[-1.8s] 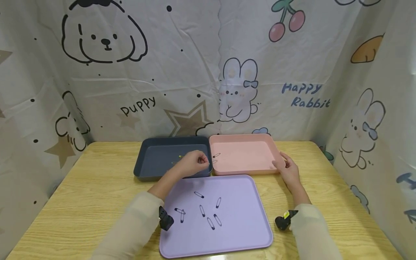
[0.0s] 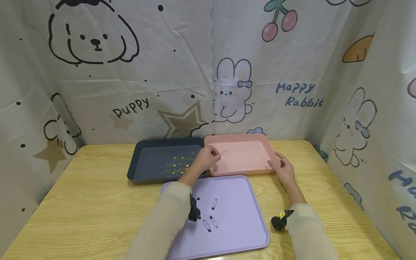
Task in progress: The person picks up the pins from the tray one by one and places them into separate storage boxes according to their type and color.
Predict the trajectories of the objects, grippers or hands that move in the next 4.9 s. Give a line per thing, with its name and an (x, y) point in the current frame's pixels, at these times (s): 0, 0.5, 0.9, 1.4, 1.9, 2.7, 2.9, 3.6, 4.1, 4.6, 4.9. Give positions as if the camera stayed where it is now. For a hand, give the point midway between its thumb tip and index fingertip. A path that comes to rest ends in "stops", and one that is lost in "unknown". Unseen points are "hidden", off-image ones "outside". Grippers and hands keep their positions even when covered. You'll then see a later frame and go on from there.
left hand: (218, 155) (220, 155) (220, 155) (219, 151) (219, 149) (210, 164) (206, 170) (175, 203) (170, 209) stops

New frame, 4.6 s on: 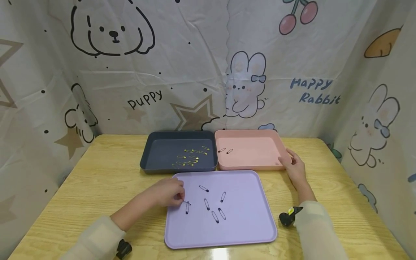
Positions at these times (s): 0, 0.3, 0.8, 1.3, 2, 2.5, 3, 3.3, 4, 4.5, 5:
black safety pin: (186, 202) (185, 201) (188, 198) (193, 186) (199, 176) (206, 171) (212, 166) (216, 161) (229, 151) (237, 148) (239, 150)
left hand: (181, 199) (179, 199) (181, 194) (186, 186) (192, 176) (201, 170) (206, 165) (209, 162) (224, 154) (232, 152) (233, 153)

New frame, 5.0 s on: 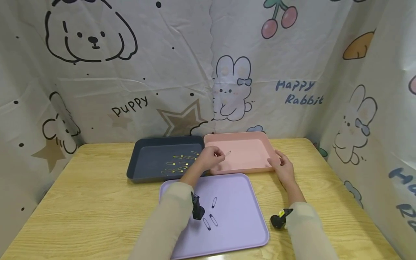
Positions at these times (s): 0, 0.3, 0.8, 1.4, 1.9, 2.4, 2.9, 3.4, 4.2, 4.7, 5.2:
black safety pin: (228, 154) (226, 150) (224, 165) stops
black safety pin: (178, 216) (178, 216) (178, 216) (178, 216) (178, 216) (178, 216) (178, 216) (178, 216) (179, 212) (180, 214) (185, 197)
left hand: (223, 157) (221, 153) (221, 151) (217, 152) (209, 158) (200, 170) (188, 184) (181, 202) (174, 213) (173, 212) (178, 196)

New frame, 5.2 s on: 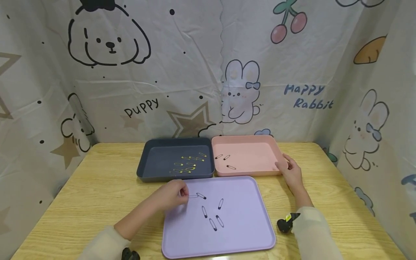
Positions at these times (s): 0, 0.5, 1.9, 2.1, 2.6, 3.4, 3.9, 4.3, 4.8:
black safety pin: (193, 196) (201, 178) (225, 154) (228, 154) (229, 154) (230, 153) (226, 159) stops
left hand: (186, 195) (195, 177) (219, 156) (221, 156) (223, 157) (224, 156) (222, 153) (217, 155) (211, 159)

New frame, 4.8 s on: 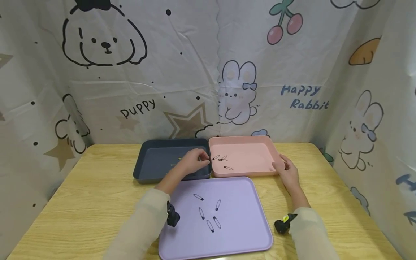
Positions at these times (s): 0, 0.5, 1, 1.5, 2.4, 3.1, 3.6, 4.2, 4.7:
black safety pin: (198, 197) (198, 197) (198, 197) (198, 197) (199, 197) (206, 185) (214, 166) (223, 156) (223, 154)
left hand: (208, 160) (202, 169) (194, 185) (193, 194) (195, 194) (199, 184) (207, 167) (216, 158) (217, 156)

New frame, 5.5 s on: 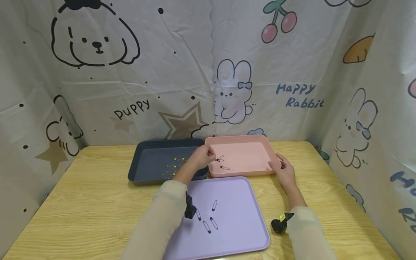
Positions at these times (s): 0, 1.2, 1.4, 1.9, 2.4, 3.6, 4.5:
black safety pin: (198, 214) (198, 214) (198, 214) (198, 214) (198, 214) (199, 214) (207, 178)
left hand: (213, 156) (206, 163) (204, 165) (197, 178) (193, 199) (193, 211) (201, 178)

